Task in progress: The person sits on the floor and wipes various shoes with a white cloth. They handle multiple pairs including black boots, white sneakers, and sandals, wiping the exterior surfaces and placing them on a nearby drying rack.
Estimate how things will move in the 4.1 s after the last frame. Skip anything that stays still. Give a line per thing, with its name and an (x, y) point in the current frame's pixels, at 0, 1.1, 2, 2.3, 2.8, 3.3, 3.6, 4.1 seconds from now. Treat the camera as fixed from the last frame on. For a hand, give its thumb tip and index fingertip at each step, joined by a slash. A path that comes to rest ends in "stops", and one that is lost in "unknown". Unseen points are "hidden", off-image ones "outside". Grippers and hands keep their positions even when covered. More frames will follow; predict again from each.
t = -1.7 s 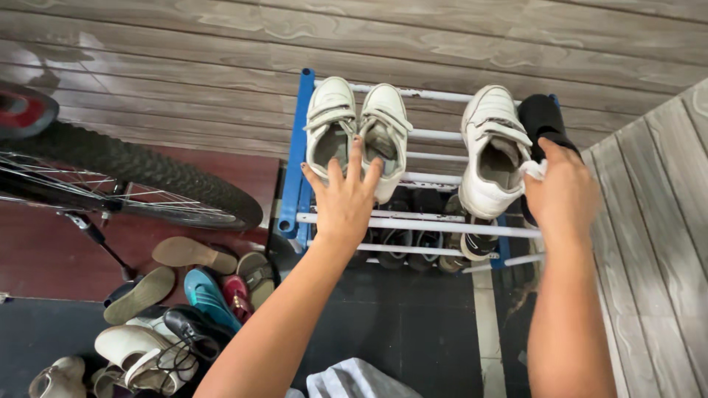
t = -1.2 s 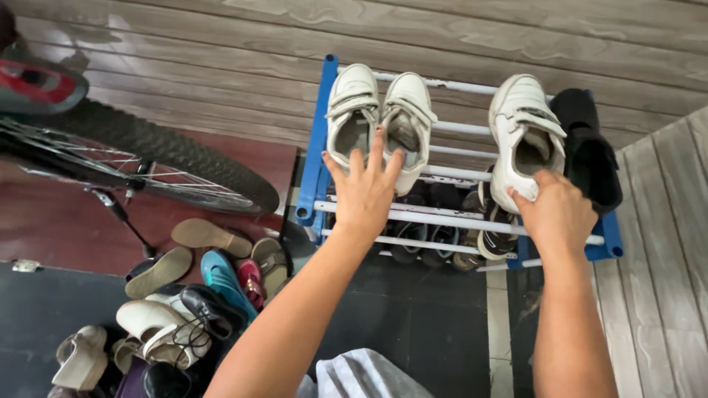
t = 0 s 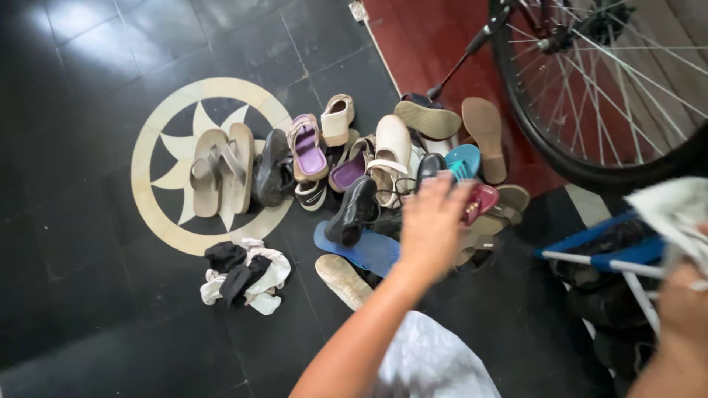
white cloth: (675, 216) (606, 102) (668, 273) outside outside outside (667, 346) (621, 354)
black leather lace-up shoe: (353, 210) (543, 189) (617, 258) (669, 267) (665, 270) (619, 267) (568, 216) (590, 228)
left hand: (456, 227)/(464, 182) (512, 194)/(508, 150) (578, 256)/(598, 198) (619, 256)/(647, 201) (599, 252)/(661, 221) (578, 255)/(665, 289) (520, 217)/(587, 224) (558, 242)/(568, 183)
right hand: (669, 238)/(671, 225) (617, 150)/(615, 114) outside outside outside outside outside/(702, 316) (600, 281)/(597, 274)

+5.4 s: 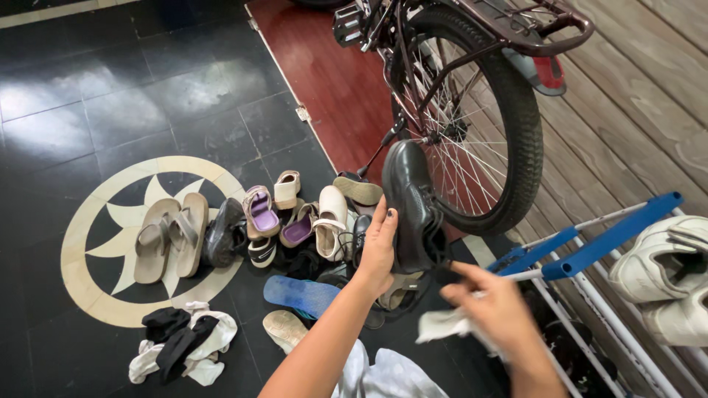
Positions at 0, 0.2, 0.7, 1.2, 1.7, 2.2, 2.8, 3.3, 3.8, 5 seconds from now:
white cloth: (445, 325) (414, 319) (430, 295) (459, 285) (426, 234) (454, 165) (442, 180) (408, 210) (415, 219) (453, 206)
black leather lace-up shoe: (414, 208) (414, 209) (412, 213) (414, 219) (409, 231) (415, 236) (408, 214) (405, 187) (405, 183) (466, 253)
left hand: (393, 211)/(394, 192) (394, 213)/(391, 192) (395, 218)/(395, 197) (389, 216)/(410, 211) (394, 236)/(424, 236) (396, 226)/(435, 235) (390, 212)/(422, 215) (396, 205)/(374, 185) (396, 207)/(377, 176) (464, 268)/(432, 211)
right hand: (448, 287)/(449, 270) (421, 289)/(429, 294) (442, 258)/(442, 243) (495, 263)/(480, 245) (443, 281)/(437, 255) (462, 192)/(462, 174) (447, 220)/(447, 195) (411, 243)/(404, 222) (425, 244)/(414, 217) (485, 221)/(471, 212)

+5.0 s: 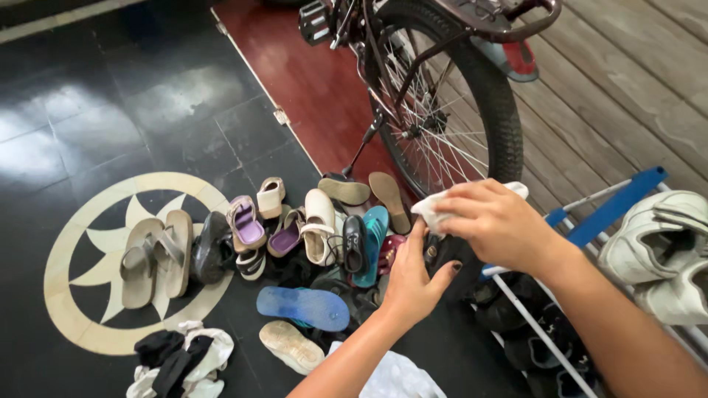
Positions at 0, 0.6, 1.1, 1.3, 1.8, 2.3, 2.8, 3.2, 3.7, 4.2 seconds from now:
white cloth: (437, 209) (486, 160) (525, 302) (615, 346) outside outside (578, 244) (392, 223) (383, 250) (395, 269)
black leather lace-up shoe: (456, 254) (441, 231) (509, 217) (633, 254) outside outside hidden hidden hidden hidden
cream shoe with strap: (320, 226) (320, 226) (320, 226) (320, 226) (320, 226) (320, 226) (320, 226) (320, 226) (320, 228) (376, 204)
left hand: (455, 269)/(418, 213) (410, 235)/(440, 233) (476, 219)/(496, 217) (589, 254)/(587, 236) (687, 357)/outside (689, 341)/outside (530, 281)/(551, 233) (347, 241)/(334, 226) (329, 246)/(326, 244) (378, 241)/(380, 234)
right hand: (471, 221)/(456, 214) (510, 168)/(490, 142) (519, 288)/(551, 259) (617, 337)/(670, 331) outside outside (589, 275)/(581, 273) (405, 219)/(409, 211) (394, 239)/(394, 233) (383, 254)/(391, 234)

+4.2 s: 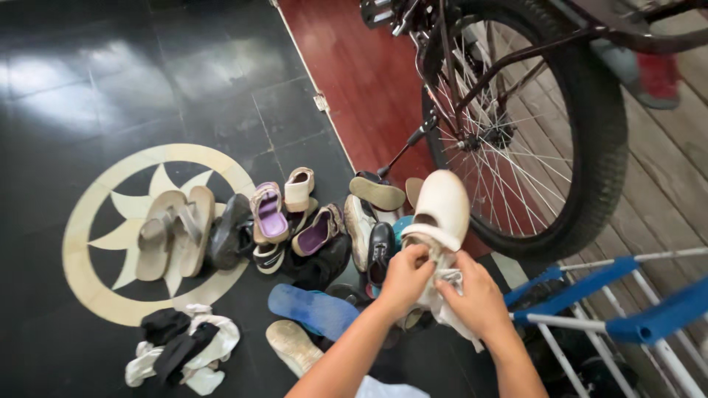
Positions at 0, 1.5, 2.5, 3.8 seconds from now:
white cloth: (451, 301) (449, 279) (546, 236) (488, 212)
cream shoe with strap: (436, 221) (455, 271) (504, 299) (433, 313)
left hand: (432, 263)/(433, 255) (421, 264)/(463, 245) (424, 264)/(471, 277) (483, 298)/(504, 260)
right hand: (440, 282)/(451, 259) (483, 327)/(464, 308) (595, 308)/(599, 275) (529, 243)/(509, 226)

